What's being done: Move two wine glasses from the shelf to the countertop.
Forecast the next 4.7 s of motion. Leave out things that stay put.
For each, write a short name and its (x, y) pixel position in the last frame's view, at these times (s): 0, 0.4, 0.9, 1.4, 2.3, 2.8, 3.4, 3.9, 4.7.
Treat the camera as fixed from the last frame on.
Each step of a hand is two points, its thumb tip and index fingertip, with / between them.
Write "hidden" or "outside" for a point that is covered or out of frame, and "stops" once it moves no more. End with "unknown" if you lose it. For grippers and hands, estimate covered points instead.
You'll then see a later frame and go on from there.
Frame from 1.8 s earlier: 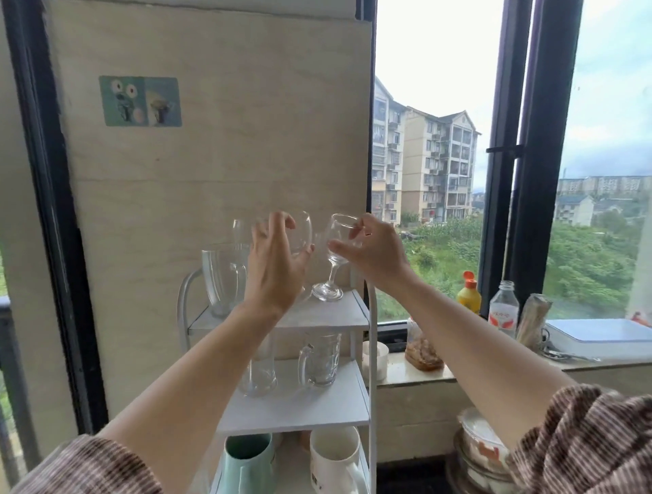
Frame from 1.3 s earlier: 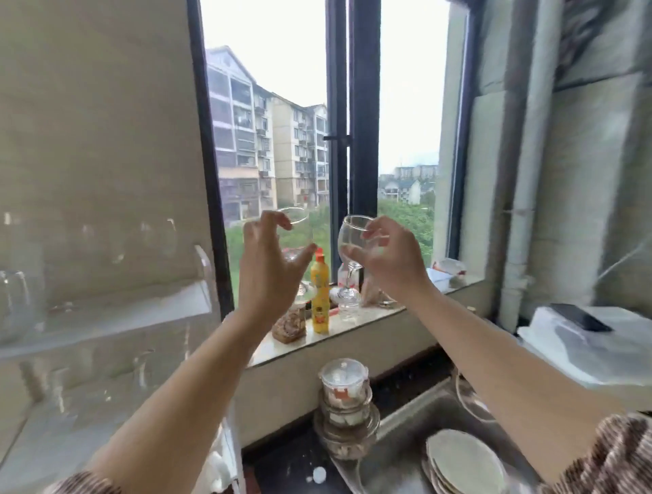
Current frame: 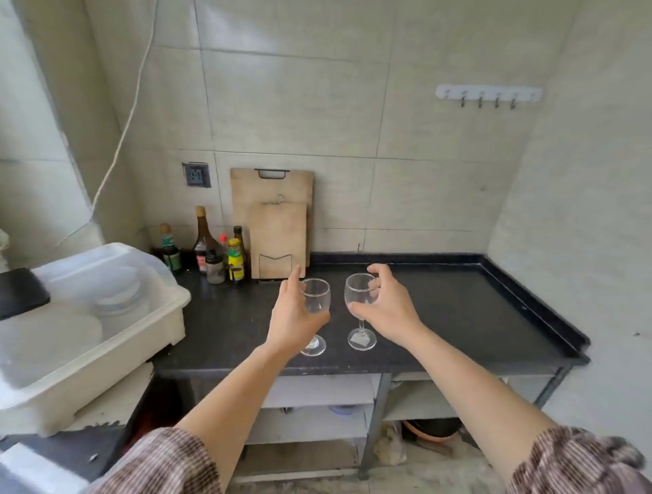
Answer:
small clear wine glass: (315, 311) (358, 284) (372, 273) (368, 265) (365, 262) stops
small clear wine glass: (361, 306) (391, 279) (396, 268) (384, 260) stops
left hand: (329, 311)/(299, 263) (367, 274)/(356, 241) (383, 261)/(371, 240) (377, 255)/(368, 240) (376, 253)/(361, 238) (325, 259)/(310, 251) outside unknown
right hand: (348, 304)/(365, 267) (383, 271)/(397, 251) (395, 260)/(398, 247) (385, 252)/(385, 242) (383, 250)/(383, 238) (341, 251)/(337, 246) (165, 422)/(138, 386) unknown

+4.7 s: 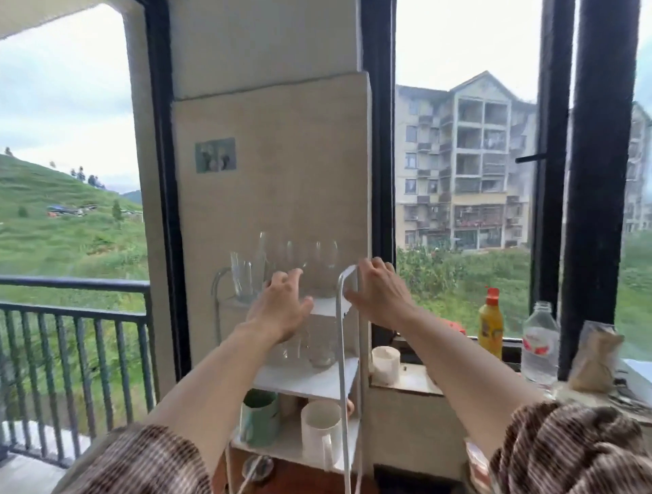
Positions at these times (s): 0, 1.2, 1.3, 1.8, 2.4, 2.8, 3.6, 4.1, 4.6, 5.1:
small clear wine glass: (295, 260) (295, 245) (294, 238) (350, 234) outside hidden hidden hidden hidden hidden
small clear wine glass: (326, 262) (314, 249) (316, 238) (398, 243) hidden hidden hidden hidden hidden hidden
left hand: (310, 294)/(298, 267) (302, 240)/(293, 225) (300, 230)/(289, 215) (364, 230)/(349, 198) outside unknown
right hand: (345, 288)/(358, 270) (308, 237)/(332, 230) (311, 227)/(336, 218) (393, 226)/(425, 214) outside unknown

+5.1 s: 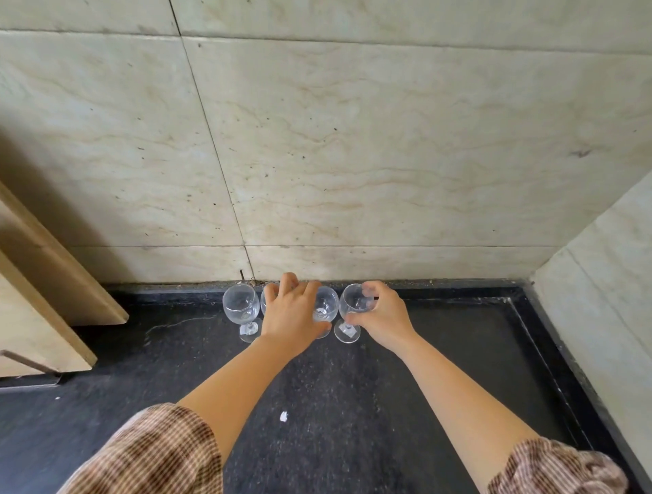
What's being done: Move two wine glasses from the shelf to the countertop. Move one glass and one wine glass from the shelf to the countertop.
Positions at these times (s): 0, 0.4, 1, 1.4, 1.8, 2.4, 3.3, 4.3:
left hand: (330, 318)/(321, 283) (328, 308)/(311, 275) (326, 311)/(308, 276) (294, 302)/(277, 269) (96, 411)/(75, 373) unknown
right hand: (344, 318)/(359, 288) (339, 312)/(352, 281) (334, 312)/(346, 283) (325, 303)/(337, 272) (151, 406)/(175, 349) unknown

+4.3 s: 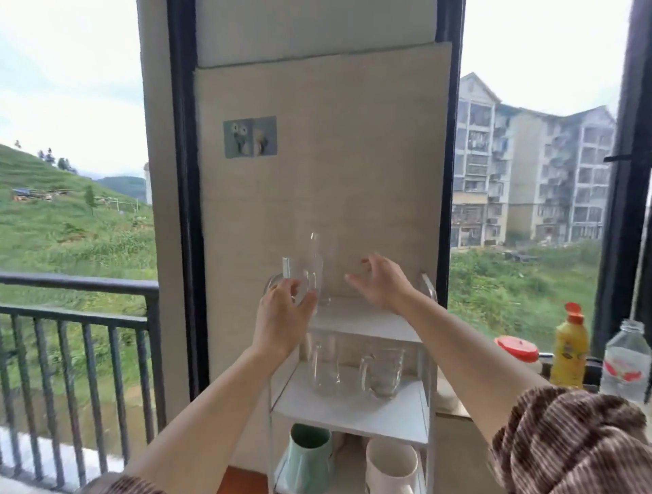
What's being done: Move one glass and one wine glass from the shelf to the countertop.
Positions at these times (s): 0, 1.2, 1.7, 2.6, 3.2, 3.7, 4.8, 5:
large clear wine glass: (324, 263) (343, 268) (432, 285) hidden hidden hidden hidden hidden
ribbed glass mug: (302, 280) (297, 284) (365, 301) hidden hidden hidden hidden hidden
left hand: (312, 288)/(300, 286) (295, 270)/(300, 284) (341, 273)/(344, 283) unknown
right hand: (346, 274)/(361, 260) (330, 243)/(349, 249) (429, 249)/(439, 255) unknown

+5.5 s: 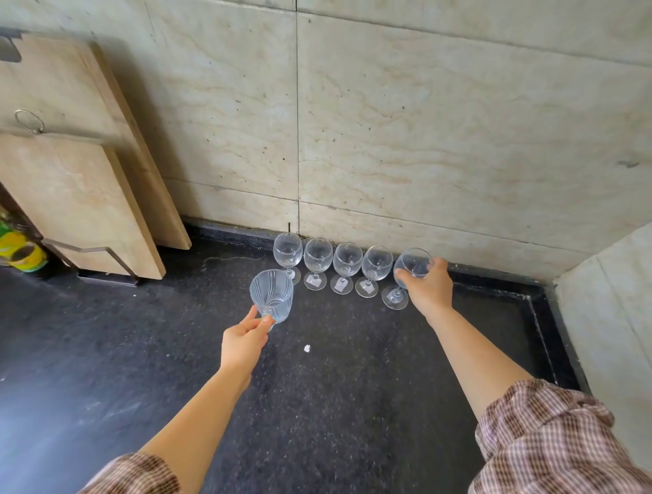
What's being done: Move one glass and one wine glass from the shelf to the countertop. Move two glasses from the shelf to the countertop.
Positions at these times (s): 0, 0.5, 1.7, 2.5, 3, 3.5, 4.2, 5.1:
left hand: (271, 315)/(276, 317) (271, 314)/(280, 320) outside unknown
right hand: (398, 268)/(426, 260) (397, 271)/(427, 255) outside unknown

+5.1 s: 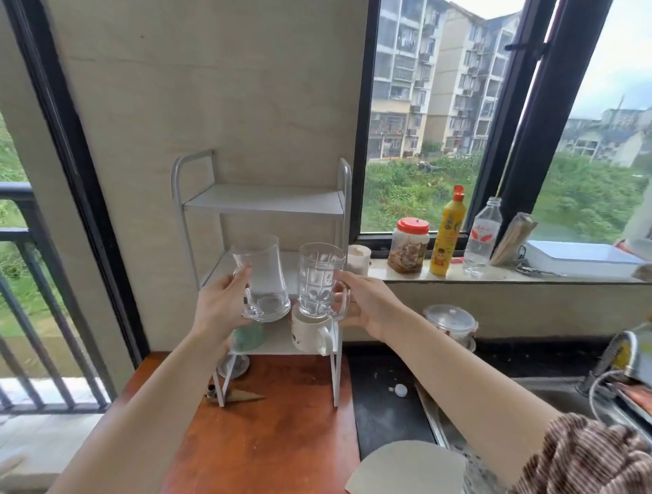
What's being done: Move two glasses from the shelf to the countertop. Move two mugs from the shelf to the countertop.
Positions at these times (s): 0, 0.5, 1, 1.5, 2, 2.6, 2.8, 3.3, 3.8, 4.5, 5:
smooth glass mug: (262, 279) (477, 424) outside hidden hidden hidden hidden hidden hidden hidden hidden
patterned glass mug: (321, 280) (553, 438) outside hidden hidden hidden hidden hidden hidden hidden hidden
left hand: (250, 262)/(252, 280) (475, 409)/(475, 422) outside unknown
right hand: (331, 274)/(327, 286) (595, 439)/(588, 465) unknown

